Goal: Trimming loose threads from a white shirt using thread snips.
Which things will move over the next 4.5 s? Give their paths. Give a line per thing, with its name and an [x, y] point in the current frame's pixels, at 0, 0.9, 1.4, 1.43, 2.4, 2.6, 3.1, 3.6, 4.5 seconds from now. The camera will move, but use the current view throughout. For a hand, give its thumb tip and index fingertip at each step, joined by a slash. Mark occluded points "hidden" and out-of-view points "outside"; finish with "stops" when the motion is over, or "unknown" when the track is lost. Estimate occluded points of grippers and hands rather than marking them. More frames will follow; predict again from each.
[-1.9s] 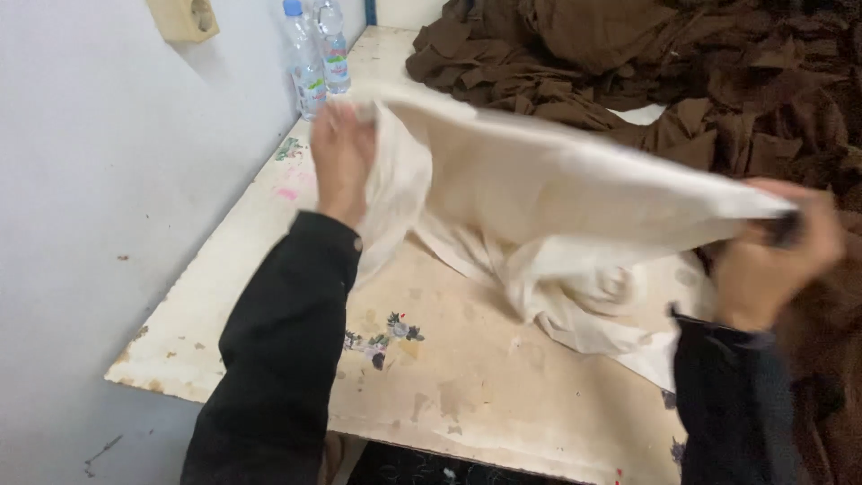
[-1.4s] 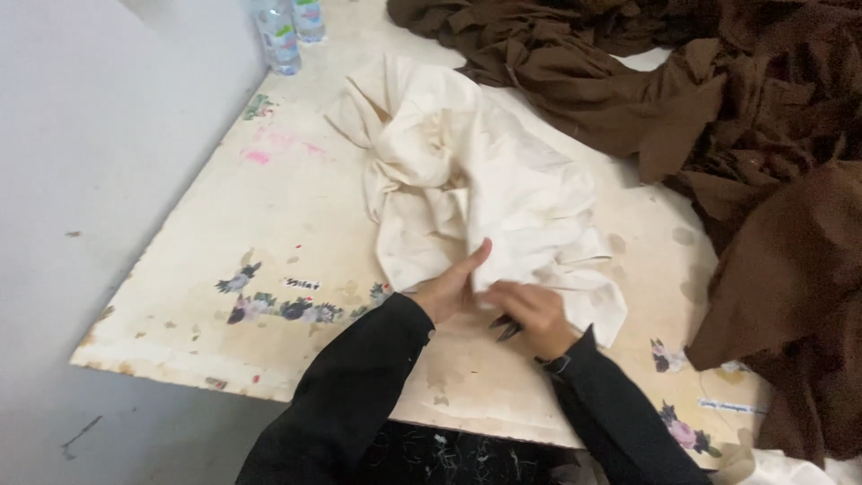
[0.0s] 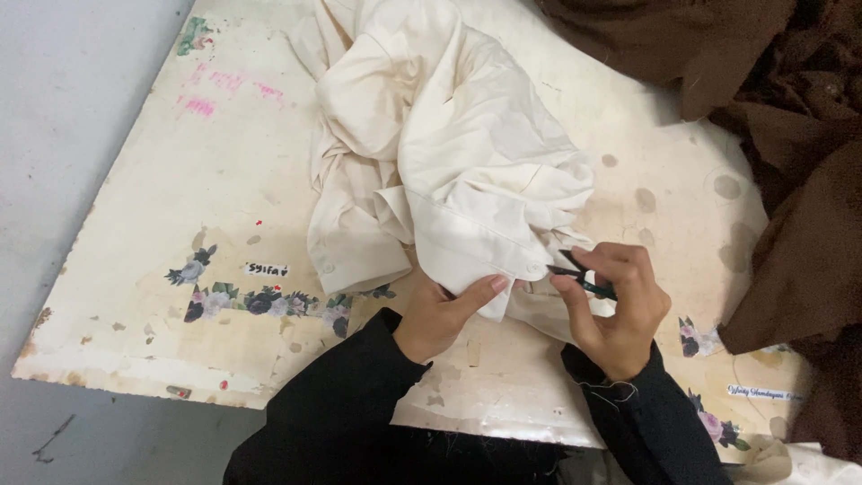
white shirt: [444, 155] [447, 154] [449, 153] [449, 153] [421, 166] [411, 206] [408, 225] [399, 217] [417, 205]
black thread snips: [582, 275] [557, 270] [537, 282] [537, 282] [594, 296] [655, 275] [563, 319] [598, 293] [644, 269]
left hand: [505, 284]/[482, 227] [505, 284]/[487, 230] [520, 288]/[533, 253] [520, 289]/[535, 257] [401, 197]/[388, 171] [400, 241]/[382, 213] [480, 297]/[458, 243] [461, 315]/[473, 285] [391, 255]/[358, 230]
right hand: [553, 275]/[580, 252] [548, 270]/[555, 264] [522, 286]/[528, 271] [523, 286]/[528, 271] [547, 281]/[551, 277] [621, 242]/[620, 247] [527, 284]/[535, 269] [555, 271]/[561, 256] [616, 247]/[605, 245]

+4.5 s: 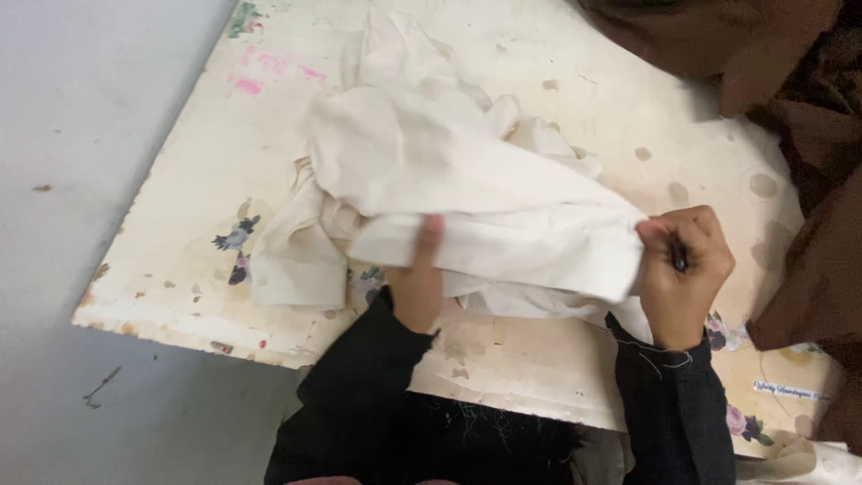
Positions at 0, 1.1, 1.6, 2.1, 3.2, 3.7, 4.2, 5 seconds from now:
white shirt: [458, 182] [404, 243] [413, 260] [417, 268] [449, 235] [469, 230] [453, 238] [441, 237]
black thread snips: [677, 253] [567, 297] [450, 469] [482, 474] [677, 301] [680, 300] [675, 306] [688, 332]
left hand: [432, 226]/[398, 204] [394, 387]/[395, 336] [365, 441]/[401, 361] [396, 399]/[355, 367] [267, 301]/[317, 327] [339, 302]/[320, 294] [408, 320]/[406, 323] [459, 310]/[461, 306]
right hand: [650, 231]/[640, 228] [548, 259]/[553, 255] [404, 453]/[410, 406] [449, 450]/[444, 397] [645, 289]/[657, 290] [648, 290]/[658, 292] [641, 298]/[653, 298] [640, 316]/[639, 305]

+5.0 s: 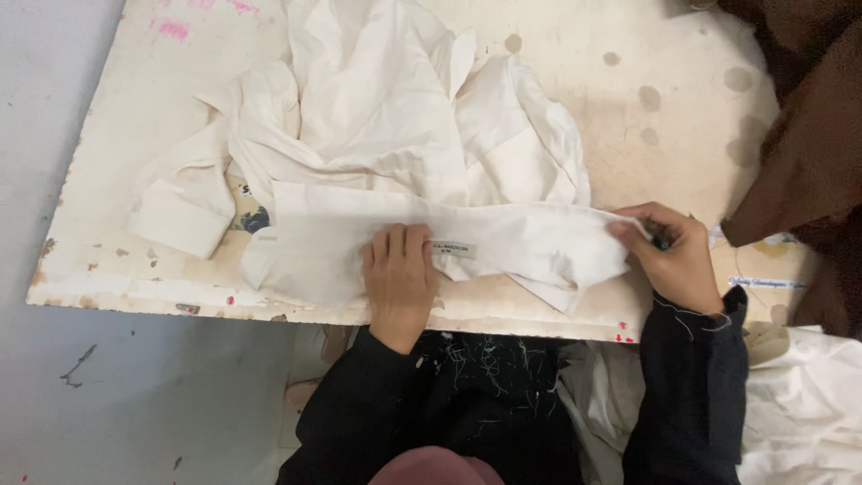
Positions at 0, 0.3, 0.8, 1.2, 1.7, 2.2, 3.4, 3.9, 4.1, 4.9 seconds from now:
white shirt: [397, 168] [374, 173] [344, 125] [344, 102] [569, 45] [439, 100] [436, 119] [455, 103] [492, 176] [364, 122]
black thread snips: [659, 236] [686, 201] [804, 22] [758, 11] outside [567, 88] hidden hidden outside [811, 1]
left hand: [425, 243]/[427, 238] [588, 263]/[550, 189] [529, 30]/[531, 45] outside [316, 9]/outside outside outside outside outside outside
right hand: [611, 226]/[609, 216] [605, 202]/[608, 182] outside/[646, 20] [655, 20]/[656, 29] outside [529, 35]/outside outside outside outside [658, 51]/outside

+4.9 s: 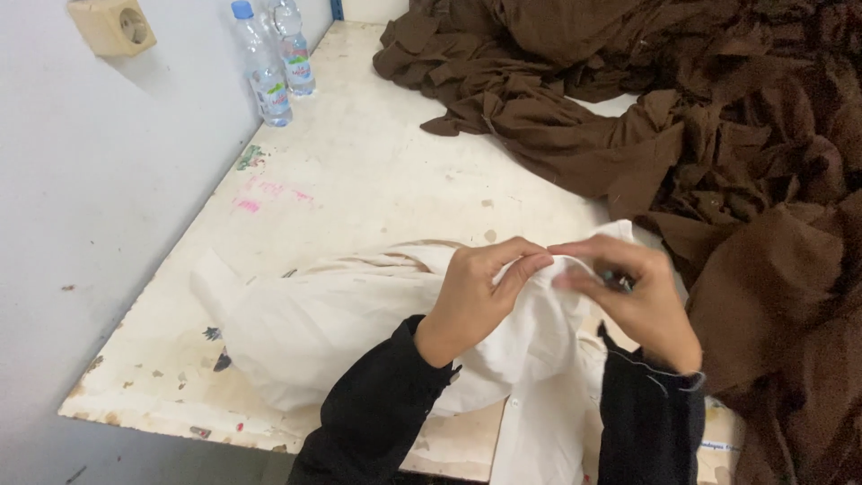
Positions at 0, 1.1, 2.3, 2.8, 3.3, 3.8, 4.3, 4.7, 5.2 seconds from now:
white shirt: [397, 310] [392, 306] [398, 306] [447, 349] [506, 310] [453, 342] [468, 293] [469, 284] [461, 345]
black thread snips: [617, 279] [625, 281] [635, 276] [675, 279] [809, 277] [531, 313] [653, 268] [729, 255] [688, 266]
left hand: [549, 264]/[550, 270] [542, 270]/[542, 258] [539, 286]/[513, 277] [547, 301]/[541, 254] [442, 274]/[408, 265] [469, 244]/[457, 268] [351, 191]/[365, 193] [378, 203]/[366, 168] [538, 265]/[533, 226]
right hand: [556, 288]/[552, 248] [579, 261]/[574, 229] [592, 251]/[596, 268] [631, 262]/[629, 256] [769, 233]/[776, 242] [504, 270]/[503, 272] [661, 227]/[644, 223] [709, 226]/[702, 213] [645, 235]/[647, 244]

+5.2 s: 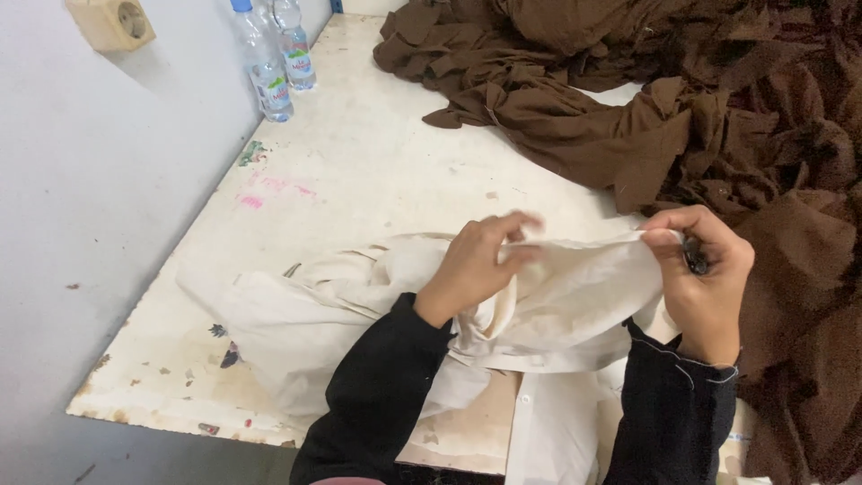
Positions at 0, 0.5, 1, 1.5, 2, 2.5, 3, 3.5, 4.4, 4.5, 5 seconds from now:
white shirt: [465, 337] [462, 331] [491, 302] [500, 325] [495, 301] [509, 298] [465, 317] [460, 301] [475, 342] [476, 339] [486, 282]
black thread snips: [694, 253] [591, 260] [775, 231] [728, 254] [680, 271] [721, 217] [577, 316] [696, 280] [565, 276] [592, 273] [674, 256]
left hand: [542, 255]/[536, 215] [507, 259]/[531, 247] [408, 235]/[400, 233] [486, 225]/[476, 182] [401, 187]/[395, 184] [430, 267]/[405, 255] [449, 211]/[441, 235] [350, 203]/[346, 189] [513, 278]/[508, 279] [511, 281]/[499, 274] [376, 146]/[380, 128]
right hand: [650, 223]/[651, 233] [546, 261]/[546, 237] [730, 197]/[736, 210] [686, 238]/[677, 233] [629, 267]/[624, 253] [708, 208]/[703, 195] [558, 269]/[543, 279] [695, 240]/[675, 249] [510, 273]/[501, 247] [532, 271]/[529, 265] [617, 240]/[612, 243]

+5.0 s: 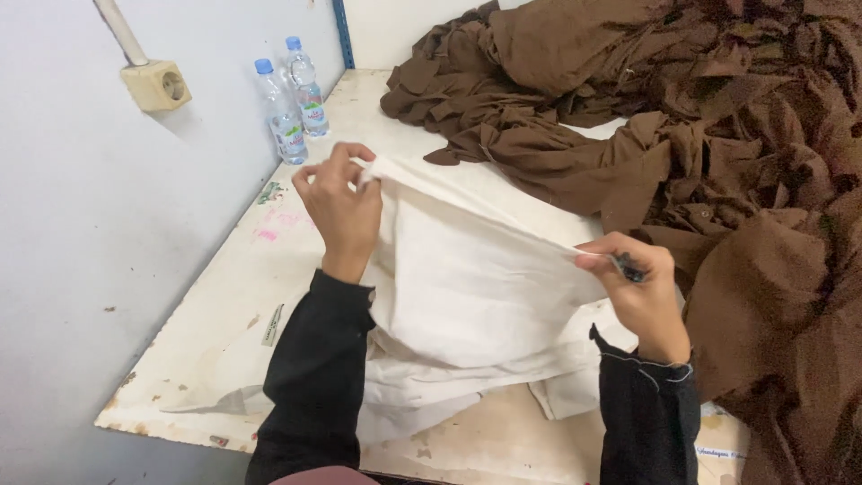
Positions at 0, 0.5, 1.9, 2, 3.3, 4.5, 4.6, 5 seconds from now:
white shirt: [465, 296] [490, 318] [432, 266] [426, 274] [399, 245] [404, 283] [405, 279] [389, 276]
black thread snips: [628, 267] [688, 250] [617, 260] [599, 269] [534, 294] [566, 273] [570, 285] [555, 317]
left hand: [368, 181]/[369, 166] [411, 222]/[429, 221] [491, 359]/[478, 313] [502, 355]/[499, 319] [457, 262]/[479, 258] unknown
right hand: [579, 255]/[573, 257] [662, 240]/[645, 235] [596, 269]/[585, 243] [582, 275]/[569, 254] [508, 266]/[512, 257] [522, 258]/[523, 259] [521, 265]/[522, 262] [500, 308]/[508, 304]

